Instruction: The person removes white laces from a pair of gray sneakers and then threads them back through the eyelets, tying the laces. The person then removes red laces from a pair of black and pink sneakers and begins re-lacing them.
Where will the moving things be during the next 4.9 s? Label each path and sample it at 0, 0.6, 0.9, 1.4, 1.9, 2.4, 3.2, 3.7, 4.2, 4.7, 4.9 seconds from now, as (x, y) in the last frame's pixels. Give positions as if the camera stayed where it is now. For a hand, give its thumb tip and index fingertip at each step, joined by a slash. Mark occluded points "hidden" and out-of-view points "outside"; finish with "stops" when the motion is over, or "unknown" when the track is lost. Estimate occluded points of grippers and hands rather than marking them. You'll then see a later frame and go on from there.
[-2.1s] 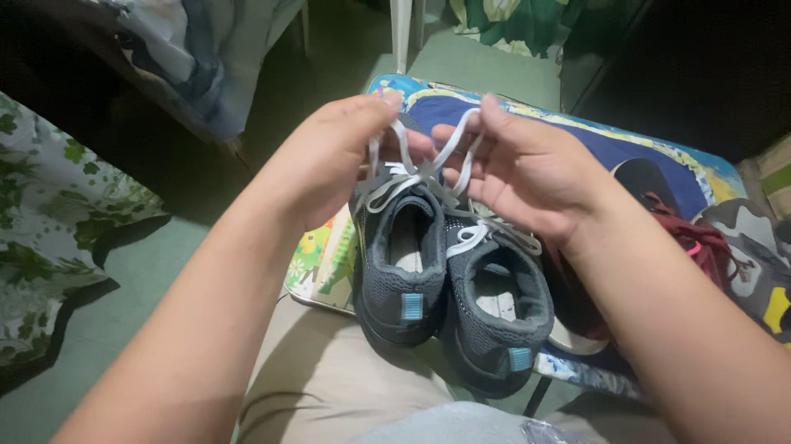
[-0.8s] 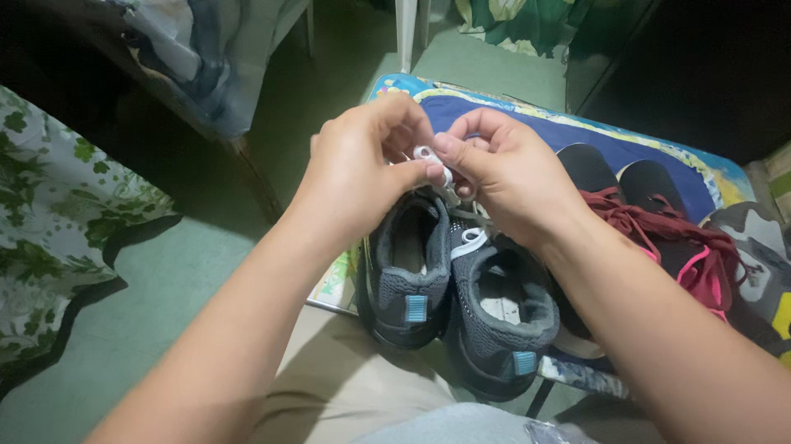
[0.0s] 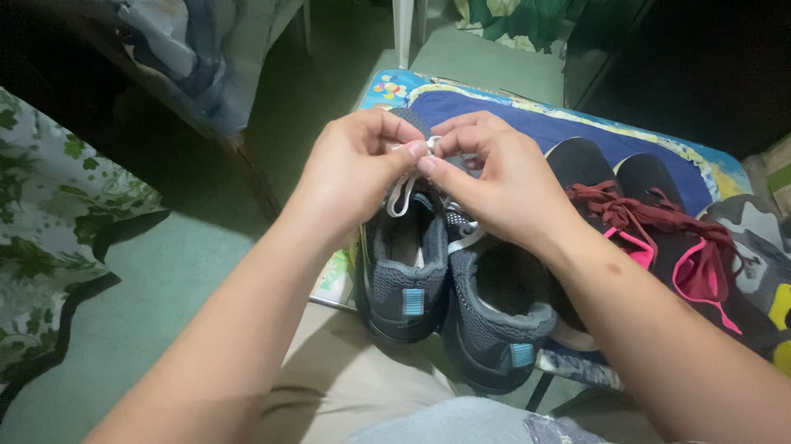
white shoelace: (418, 163) (418, 168) (411, 169) (422, 181) (414, 179) (419, 172) (397, 175) (427, 173) (416, 172) (414, 177) (426, 167)
left hand: (423, 147)/(419, 145) (342, 141)/(327, 137) (368, 130)/(349, 140) (408, 180)/(403, 176) (381, 183)/(387, 174) (396, 168)/(390, 162) (339, 175)/(332, 172) (423, 177)/(411, 168) (403, 187)/(403, 166) (386, 174)/(382, 187) (383, 164)/(372, 173)
right hand: (426, 168)/(433, 159) (503, 190)/(514, 195) (503, 161)/(510, 172) (443, 199)/(438, 182) (452, 198)/(466, 191) (449, 165)/(453, 159) (420, 175)/(416, 159) (439, 185)/(450, 189) (446, 185)/(450, 194) (449, 177)/(451, 181) (479, 182)/(479, 174)

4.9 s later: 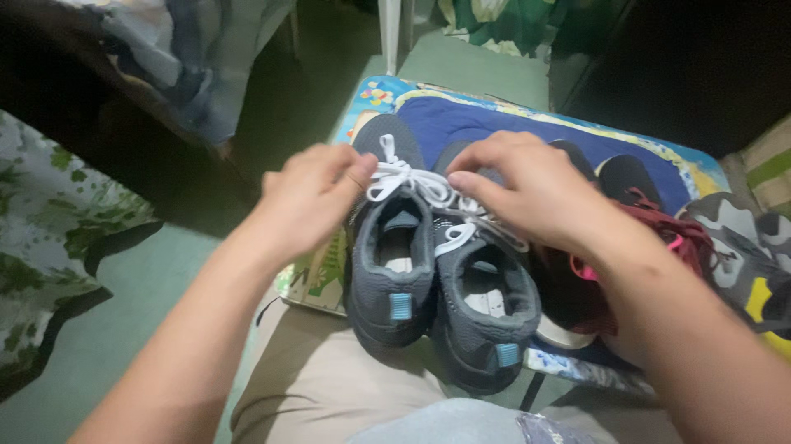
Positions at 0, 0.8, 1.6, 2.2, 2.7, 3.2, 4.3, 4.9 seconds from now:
dark red shoelace: (585, 196) (610, 184) (616, 195) (646, 182) (634, 188) (639, 194) (616, 180) (626, 190)
black and pink sneaker: (569, 271) (606, 232) (599, 242) stops
left hand: (369, 169)/(358, 177) (575, 229)/(542, 192) (573, 226)/(569, 208) (591, 194)/(588, 200) (590, 197)/(587, 196) (598, 211)/(590, 206) (521, 131)/(541, 148) (571, 173)/(570, 164)
right hand: (462, 185)/(461, 177) (608, 240)/(633, 225) (611, 237)/(640, 241) (667, 227)/(667, 236) (659, 216)/(646, 228) (686, 175)/(681, 180) (614, 224)/(626, 190) (748, 182)/(737, 169)

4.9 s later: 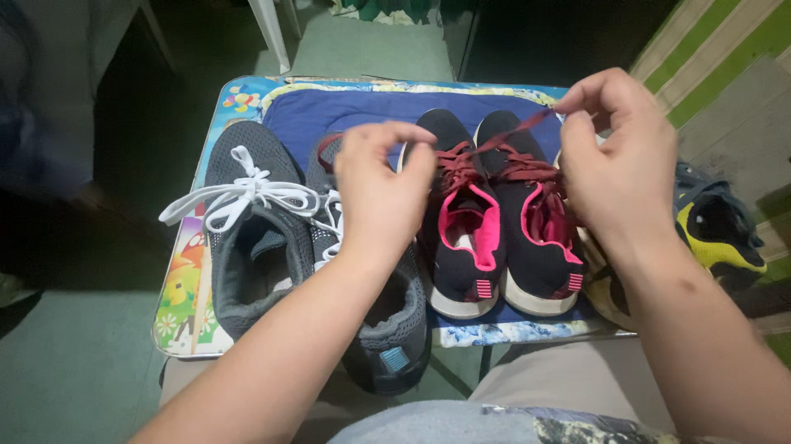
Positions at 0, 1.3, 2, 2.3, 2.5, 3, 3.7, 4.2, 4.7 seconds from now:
dark red shoelace: (461, 160) (452, 162) (440, 162) (450, 176) (458, 182) (446, 200) (458, 163) (460, 172) (463, 131)
left hand: (424, 150)/(424, 139) (460, 203)/(440, 154) (430, 174)/(396, 135) (423, 176)/(396, 140) (426, 179)/(399, 144) (435, 172)/(406, 147) (437, 177)/(441, 167) (447, 183)/(437, 169) (467, 197)/(458, 151)
right hand: (578, 123)/(567, 112) (477, 191)/(475, 172) (453, 193)/(461, 189) (479, 209)/(498, 223) (502, 322)/(547, 336) (451, 197)/(450, 184) (473, 212)/(504, 192) (498, 188)/(488, 166) (503, 140)/(497, 169)

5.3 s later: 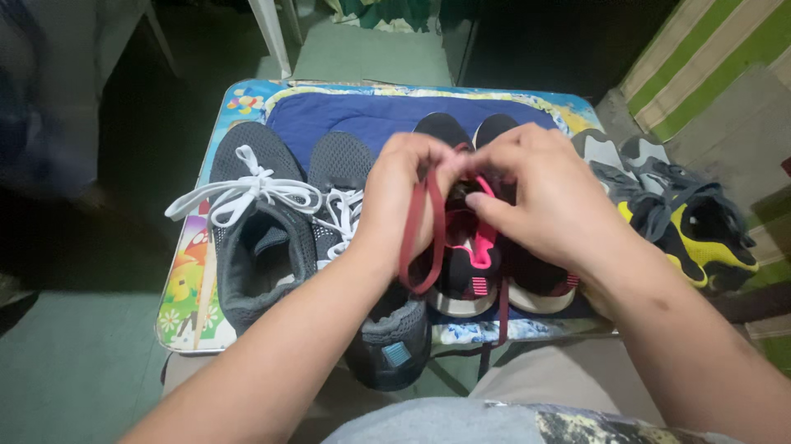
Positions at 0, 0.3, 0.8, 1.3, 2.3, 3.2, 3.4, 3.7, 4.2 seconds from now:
dark red shoelace: (433, 191) (420, 173) (457, 200) (452, 167) (466, 185) (450, 155) (516, 163) (501, 168) (560, 147)
left hand: (456, 165)/(449, 164) (393, 137)/(365, 116) (473, 186)/(440, 192) (435, 195)/(423, 178) (424, 162)/(439, 131) (576, 208)/(580, 206) (475, 179)/(470, 162) (483, 198)/(479, 190) (463, 180)/(463, 148)
right hand: (470, 201)/(464, 171) (482, 174)/(483, 161) (465, 193)/(463, 169) (493, 170)/(486, 176) (530, 201)/(504, 203) (509, 203)/(489, 172) (546, 133)/(542, 114) (655, 83)/(599, 95) (503, 176)/(515, 152)

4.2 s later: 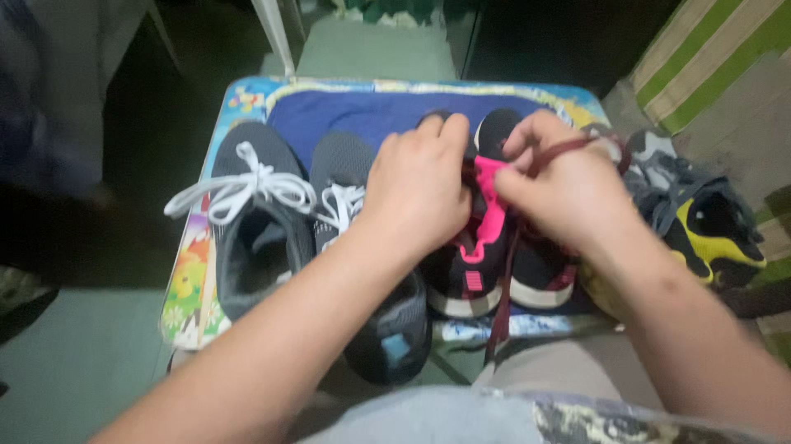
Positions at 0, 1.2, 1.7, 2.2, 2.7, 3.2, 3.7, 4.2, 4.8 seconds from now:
dark red shoelace: (556, 150) (547, 206) (535, 194) (470, 192) (515, 237) (417, 204) (490, 173) (484, 165) (469, 160)
black and pink sneaker: (472, 224) (455, 226) (459, 237) (465, 247) (460, 244) (466, 239) (467, 240) (461, 230) (461, 237)
left hand: (460, 185)/(458, 154) (453, 167)/(445, 223) (481, 189)/(476, 191) (444, 135)/(459, 163) (471, 187)/(473, 212) (435, 167)/(441, 194) (458, 211)/(436, 181) (426, 187)/(417, 201) (431, 189)/(415, 189)
right hand: (499, 181)/(511, 156) (462, 231)/(439, 218) (479, 197)/(477, 169) (487, 188)/(485, 171) (483, 229)/(479, 202) (497, 195)/(506, 179) (471, 196)/(463, 171) (456, 194)/(445, 174) (452, 191)/(460, 190)

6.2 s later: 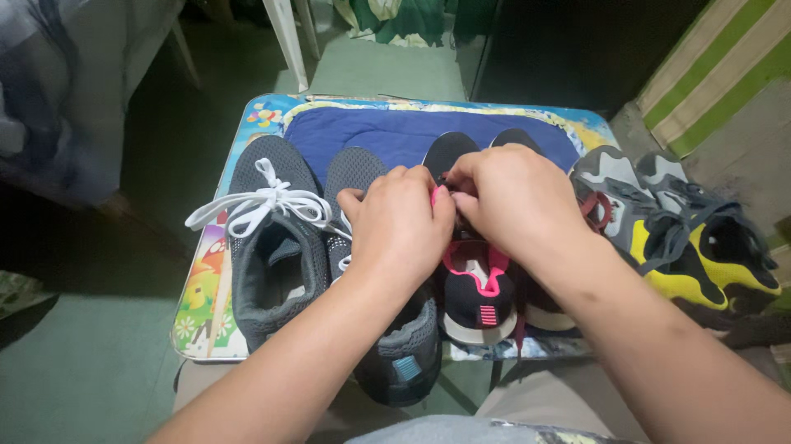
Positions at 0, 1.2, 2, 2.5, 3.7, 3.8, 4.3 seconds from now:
dark red shoelace: (446, 181) (477, 176) (472, 176) (458, 175) (465, 170) (458, 164) (462, 202)
black and pink sneaker: (470, 243) (467, 239) (464, 235) (468, 235) (477, 236) (479, 238) (483, 252)
left hand: (444, 193)/(426, 195) (440, 195)/(427, 199) (440, 195)/(426, 202) (439, 198)/(438, 164) (416, 144)/(433, 189) (440, 157)/(444, 186) (487, 210)/(456, 191)
right hand: (462, 199)/(458, 182) (597, 126)/(610, 130) (585, 135)/(593, 137) (500, 191)/(523, 171) (513, 202)/(504, 160) (501, 205)/(486, 173) (485, 184)/(489, 173)

